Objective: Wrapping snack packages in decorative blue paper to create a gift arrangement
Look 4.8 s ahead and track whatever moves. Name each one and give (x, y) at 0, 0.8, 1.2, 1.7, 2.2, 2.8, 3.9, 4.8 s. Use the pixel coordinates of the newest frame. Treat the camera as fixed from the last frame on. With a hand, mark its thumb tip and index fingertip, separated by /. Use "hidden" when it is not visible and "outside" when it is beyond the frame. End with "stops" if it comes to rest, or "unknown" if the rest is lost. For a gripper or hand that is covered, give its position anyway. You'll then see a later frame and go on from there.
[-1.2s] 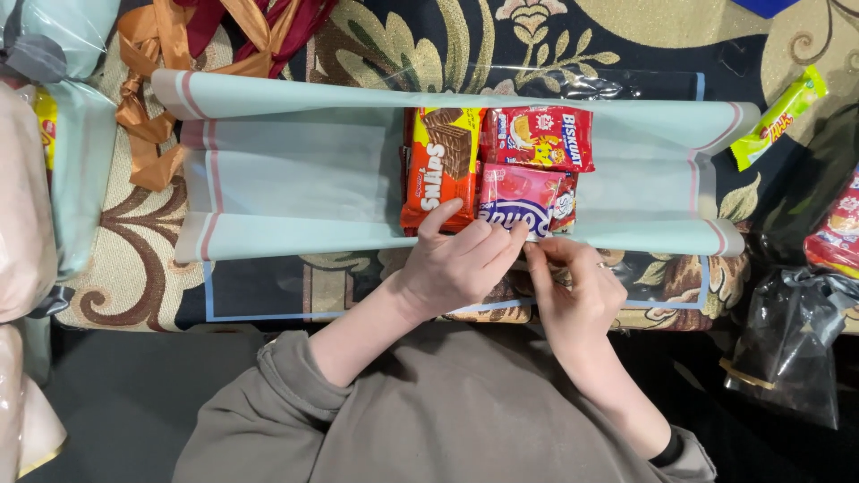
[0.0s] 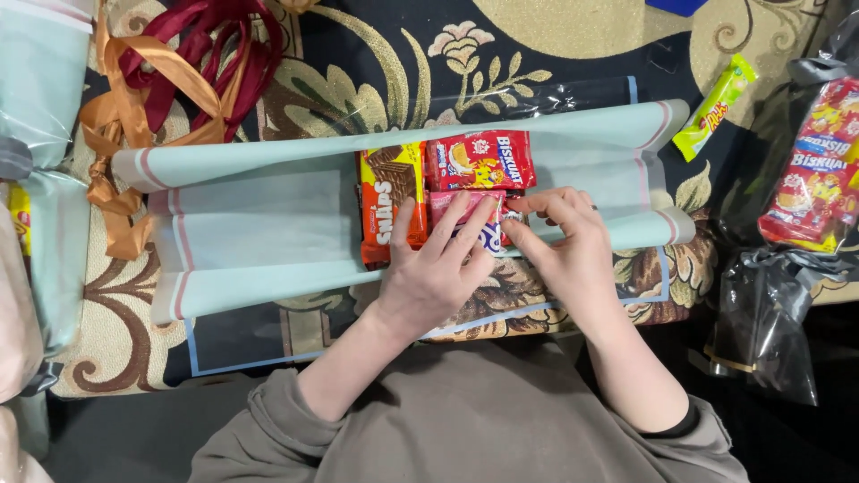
light blue wrapping paper with snack packs: (423, 204) (423, 204) (423, 204) (423, 204) (423, 204) (423, 204) (424, 205) (396, 178)
clear cellophane sheet with blue border: (352, 309) (352, 309) (352, 309) (352, 309) (352, 309) (352, 309) (352, 309) (435, 228)
left hand: (483, 243)/(477, 250) (478, 239)/(480, 247) (480, 241)/(480, 247) (479, 241)/(478, 247) (481, 239)/(477, 249) (494, 250)/(480, 249) (464, 280)/(474, 134) unknown
right hand: (504, 225)/(515, 207) (507, 218)/(510, 213) (527, 225)/(516, 197) (524, 243)/(527, 212) (521, 249)/(520, 234) (529, 211)/(515, 178) (475, 257)/(480, 193) (468, 275)/(464, 271)

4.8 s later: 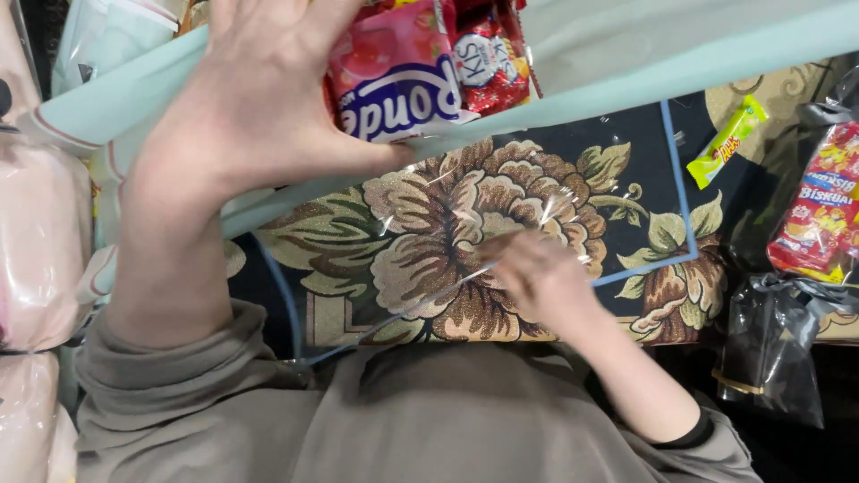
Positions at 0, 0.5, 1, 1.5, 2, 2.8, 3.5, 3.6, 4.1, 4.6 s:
light blue wrapping paper with snack packs: (433, 169) (420, 151) (431, 174) (431, 174) (431, 174) (432, 203) (422, 216) (416, 234) (372, 349) (482, 181)
clear cellophane sheet with blue border: (463, 221) (443, 176) (400, 78) (408, 201) (394, 197) (389, 196) (384, 205) (378, 223) (346, 346) (463, 177)

